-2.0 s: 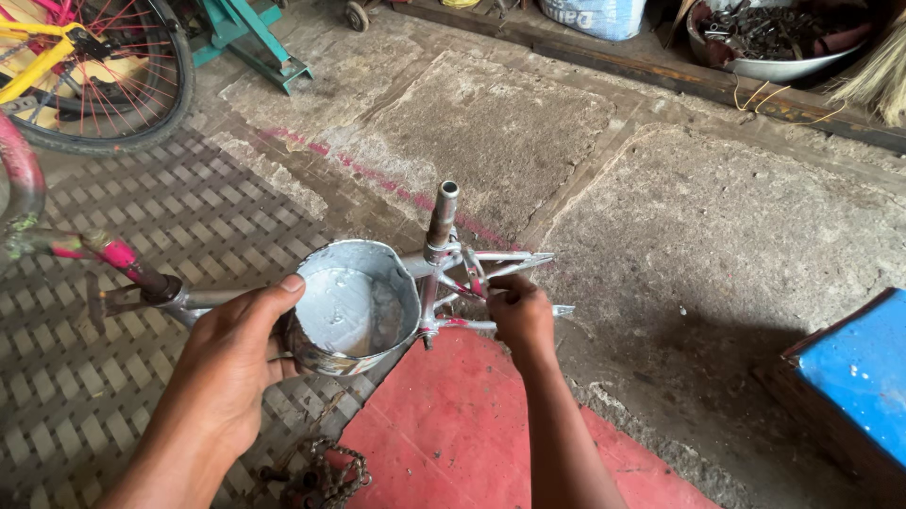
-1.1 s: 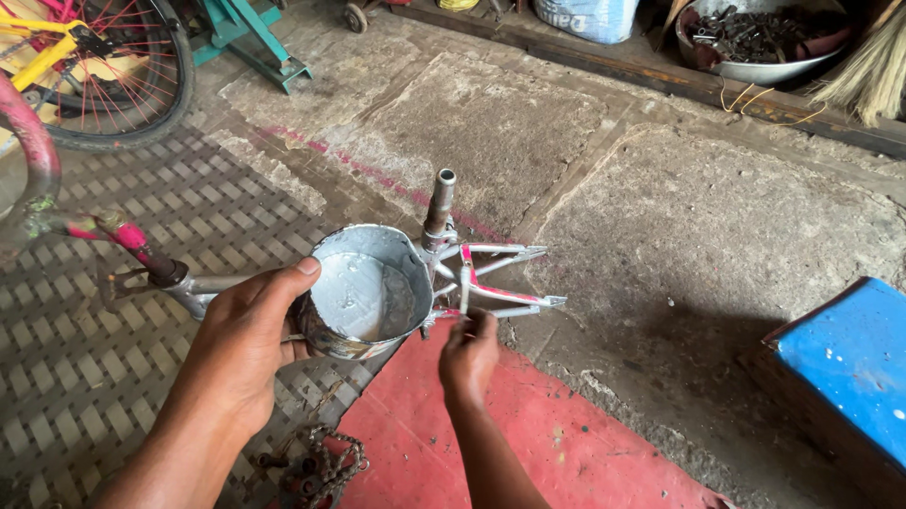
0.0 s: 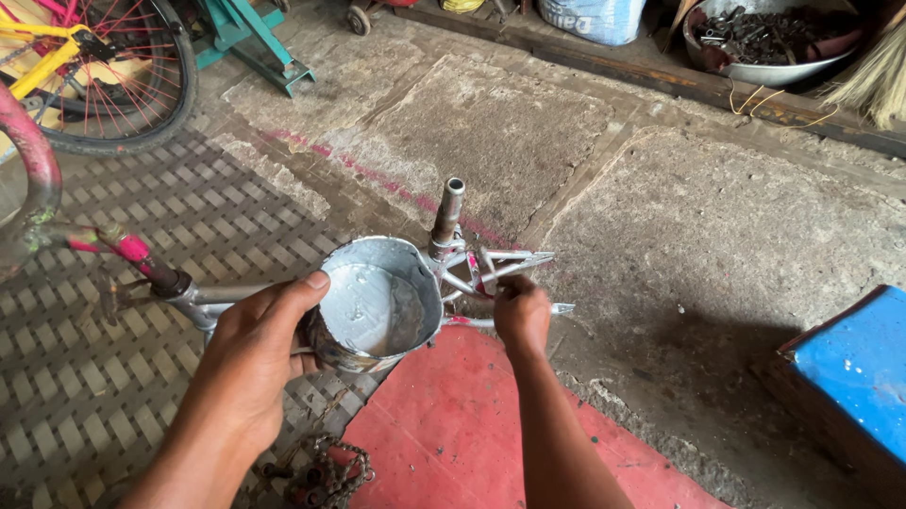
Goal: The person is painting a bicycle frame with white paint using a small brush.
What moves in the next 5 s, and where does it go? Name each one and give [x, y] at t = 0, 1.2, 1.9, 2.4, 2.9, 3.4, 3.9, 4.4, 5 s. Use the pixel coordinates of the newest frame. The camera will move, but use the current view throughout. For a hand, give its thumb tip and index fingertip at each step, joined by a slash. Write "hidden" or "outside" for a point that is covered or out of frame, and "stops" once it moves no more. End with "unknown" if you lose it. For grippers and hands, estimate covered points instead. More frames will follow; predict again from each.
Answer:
cut-down metal paint can: [374, 303] [382, 305] [384, 307] [386, 309] [385, 306] [383, 310] [375, 294] [366, 285] [405, 296]
small white toothbrush: [486, 266] [483, 280] [481, 282] [491, 290] [491, 302] [511, 309] [442, 296] [466, 268] [520, 309]
left hand: [311, 283]/[328, 296] [322, 282]/[336, 295] [326, 283]/[340, 296] [331, 289]/[345, 295] [332, 289]/[342, 295] [333, 304]/[338, 310] [369, 306]/[334, 282] [355, 289]/[344, 289] [381, 304]/[377, 304]
right hand: [508, 294]/[502, 284] [497, 306]/[498, 293] [492, 307]/[493, 296] [500, 323]/[500, 310] [500, 335]/[500, 322] [520, 335]/[519, 323] [474, 302]/[460, 284] [499, 297]/[491, 277] [533, 333]/[532, 320]

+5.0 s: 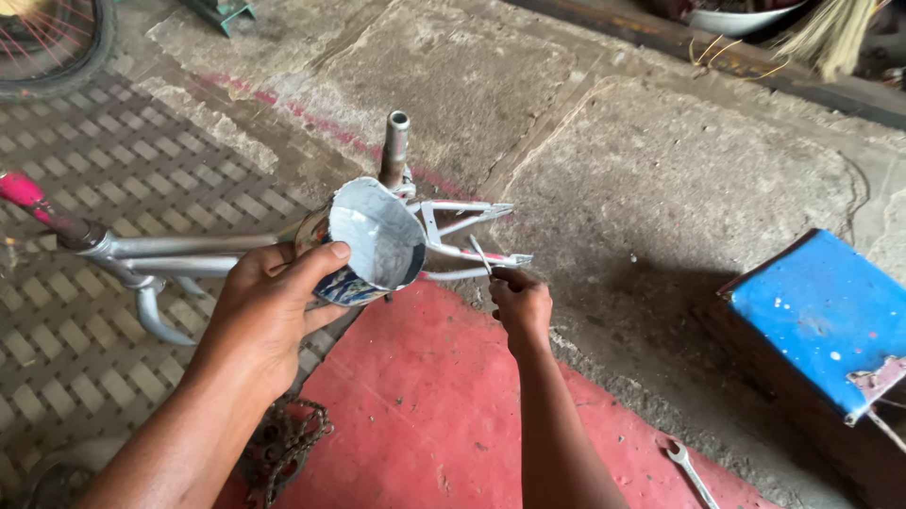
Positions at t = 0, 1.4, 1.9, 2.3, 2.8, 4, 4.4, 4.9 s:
cut-down metal paint can: [364, 242] [365, 239] [364, 240] [369, 237] [372, 234] [338, 252] [300, 233] [285, 245]
small white toothbrush: [484, 262] [469, 252] [470, 260] [513, 269] [537, 264] [398, 250] [452, 247] [425, 272]
left hand: [337, 250]/[335, 251] [339, 252]/[327, 248] [341, 252]/[333, 251] [344, 250]/[337, 250] [345, 249]/[340, 247] [337, 265]/[298, 249] [292, 236]/[293, 239] [274, 252]/[277, 255]
right hand: [497, 284]/[496, 272] [494, 246]/[492, 252] [490, 278]/[489, 268] [526, 290]/[520, 281] [545, 274]/[539, 265] [437, 262]/[427, 247] [474, 277]/[469, 266] [445, 275]/[440, 270]

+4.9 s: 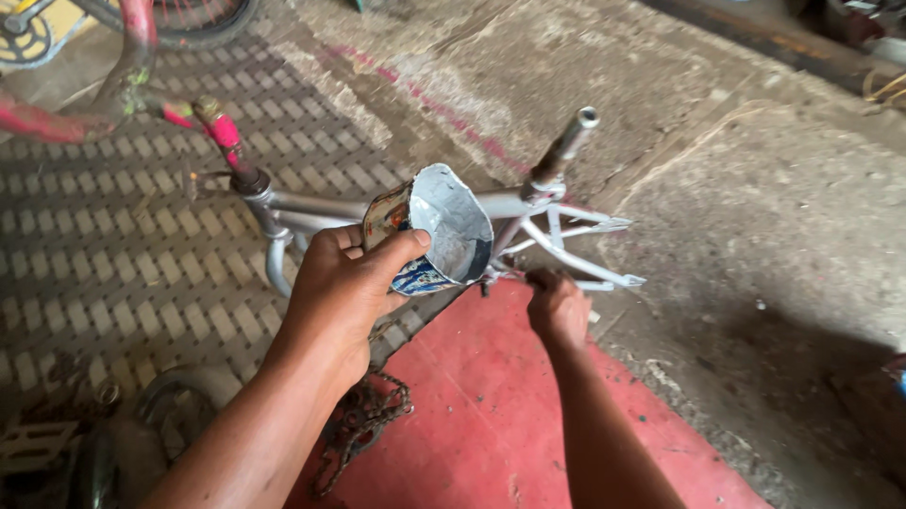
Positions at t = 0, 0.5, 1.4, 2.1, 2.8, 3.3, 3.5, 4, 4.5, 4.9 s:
cut-down metal paint can: [430, 230] [378, 232] [379, 227] [404, 232] [400, 222] [396, 222] [405, 227] [409, 229] stops
small white toothbrush: [517, 273] [499, 272] [530, 279] [504, 296] [515, 284] [523, 281] [505, 296] [525, 277] [506, 280] [509, 272]
left hand: [421, 236]/[419, 239] [356, 244]/[336, 241] [359, 239]/[333, 234] [387, 241]/[370, 235] [383, 235]/[368, 227] [383, 235]/[364, 226] [394, 235]/[378, 227] [396, 238]/[374, 232] [402, 238]/[370, 229] [398, 242]/[384, 231]
right hand: [537, 281]/[532, 274] [522, 275]/[509, 272] [553, 288]/[539, 284] [526, 305]/[520, 297] [540, 289]/[522, 289] [552, 283]/[533, 284] [526, 289]/[509, 294] [541, 295]/[538, 285] [515, 287]/[510, 282] [516, 281]/[515, 272]

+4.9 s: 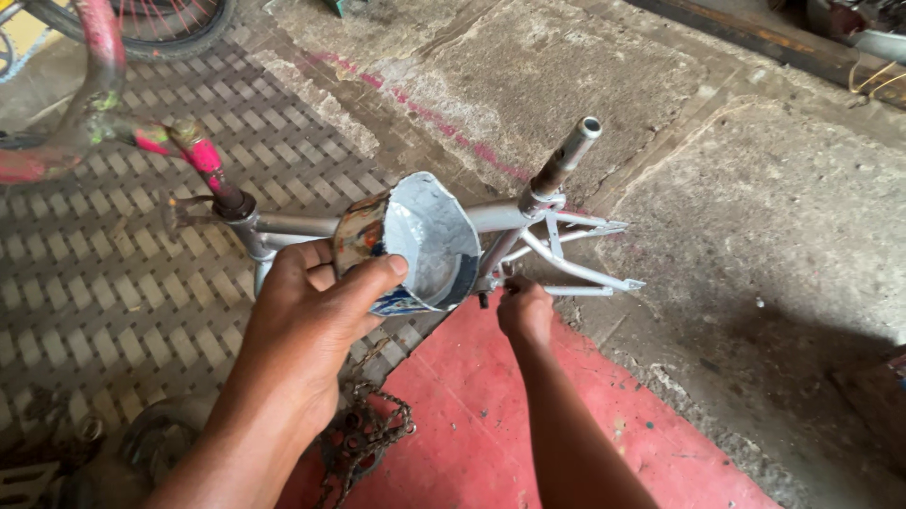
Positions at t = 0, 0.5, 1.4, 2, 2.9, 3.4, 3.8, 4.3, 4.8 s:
cut-down metal paint can: [411, 245] [402, 243] [385, 244] [410, 241] [444, 249] [458, 246] [480, 252] [487, 253] [518, 247]
small white toothbrush: [504, 280] [509, 283] [526, 287] [552, 293] [563, 293] [605, 306] [602, 310] [571, 308] [594, 304]
left hand: [393, 264]/[377, 250] [388, 258]/[363, 250] [384, 259]/[382, 248] [400, 257]/[386, 242] [437, 267]/[406, 244] [446, 265]/[409, 242] [472, 268]/[436, 241] [473, 271]/[466, 264] [506, 263]/[495, 259]
right hand: [511, 288]/[510, 280] [525, 300]/[518, 288] [540, 303]/[539, 296] [558, 316]/[555, 305] [570, 319]/[565, 309] [611, 331]/[610, 321] [612, 337]/[609, 328] [561, 326]/[569, 319] [582, 324]/[589, 315]

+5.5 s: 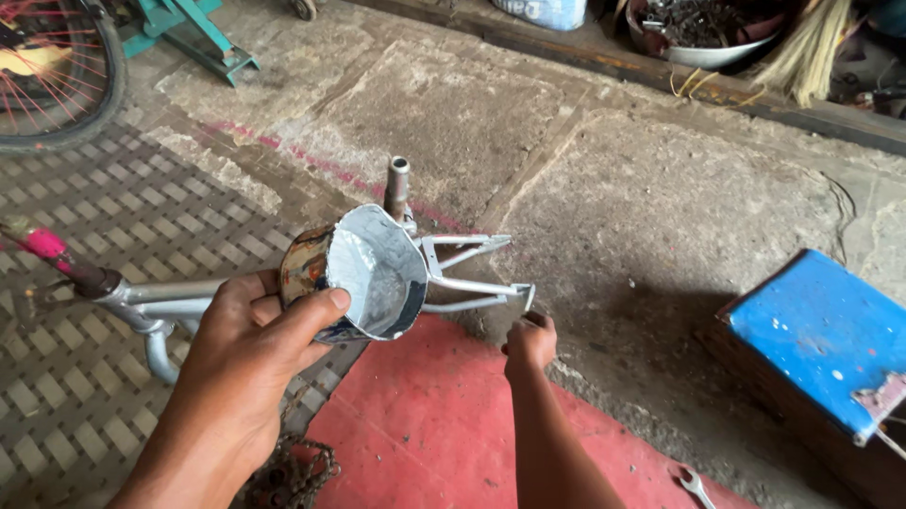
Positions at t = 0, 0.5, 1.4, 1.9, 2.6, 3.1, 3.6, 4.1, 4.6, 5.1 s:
cut-down metal paint can: [358, 274] [377, 268] [386, 209] [392, 174] [394, 78] [418, 119] [439, 136] [409, 143] [393, 137] [371, 108]
small white toothbrush: [528, 301] [506, 217] [492, 200] [465, 158] [454, 24] [458, 84] [484, 126] [485, 109] [481, 227] [466, 241]
left hand: [332, 297]/[328, 291] [367, 287]/[329, 262] [377, 222]/[337, 199] [377, 174]/[350, 160] [381, 83]/[334, 80] [423, 131]/[367, 120] [439, 156]/[382, 134] [400, 157]/[353, 156] [375, 160]/[347, 165] [349, 135]/[333, 143]
right hand: [518, 325]/[527, 314] [524, 249]/[518, 237] [543, 222]/[524, 191] [516, 162]/[496, 144] [501, 28]/[482, 12] [502, 81]/[479, 68] [530, 118]/[513, 104] [531, 106]/[511, 94] [503, 246]/[492, 232] [484, 252]/[476, 245]

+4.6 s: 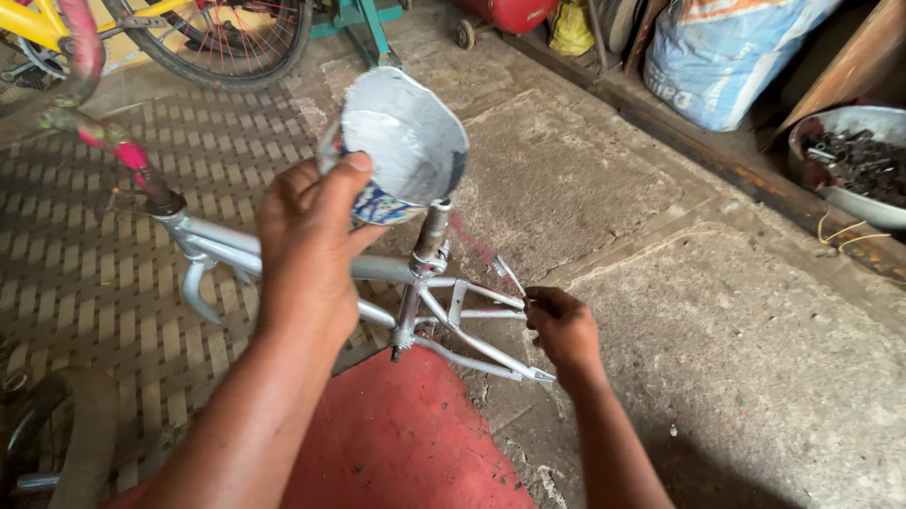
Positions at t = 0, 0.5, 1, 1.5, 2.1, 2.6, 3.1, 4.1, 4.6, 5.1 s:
cut-down metal paint can: [396, 146] [371, 105] [439, 123] [486, 158] [492, 175] [488, 179] [487, 182] [476, 183] [484, 220] [457, 176]
small white toothbrush: [515, 281] [501, 290] [503, 283] [483, 286] [524, 301] [536, 298] [552, 296] [529, 268] [531, 236] [583, 210]
left hand: [357, 163]/[340, 160] [324, 124]/[314, 130] [398, 141]/[379, 157] [449, 183]/[427, 165] [461, 194]/[438, 176] [455, 200]/[434, 174] [455, 202]/[434, 177] [450, 201]/[424, 167] [480, 237]/[433, 198] [430, 189]/[408, 180]
right hand: [531, 311]/[526, 291] [515, 309]/[510, 298] [515, 309]/[512, 296] [501, 314]/[495, 301] [540, 313]/[528, 308] [560, 305]/[550, 302] [567, 309]/[558, 306] [538, 295]/[537, 283] [571, 238]/[557, 228] [597, 255]/[588, 243]

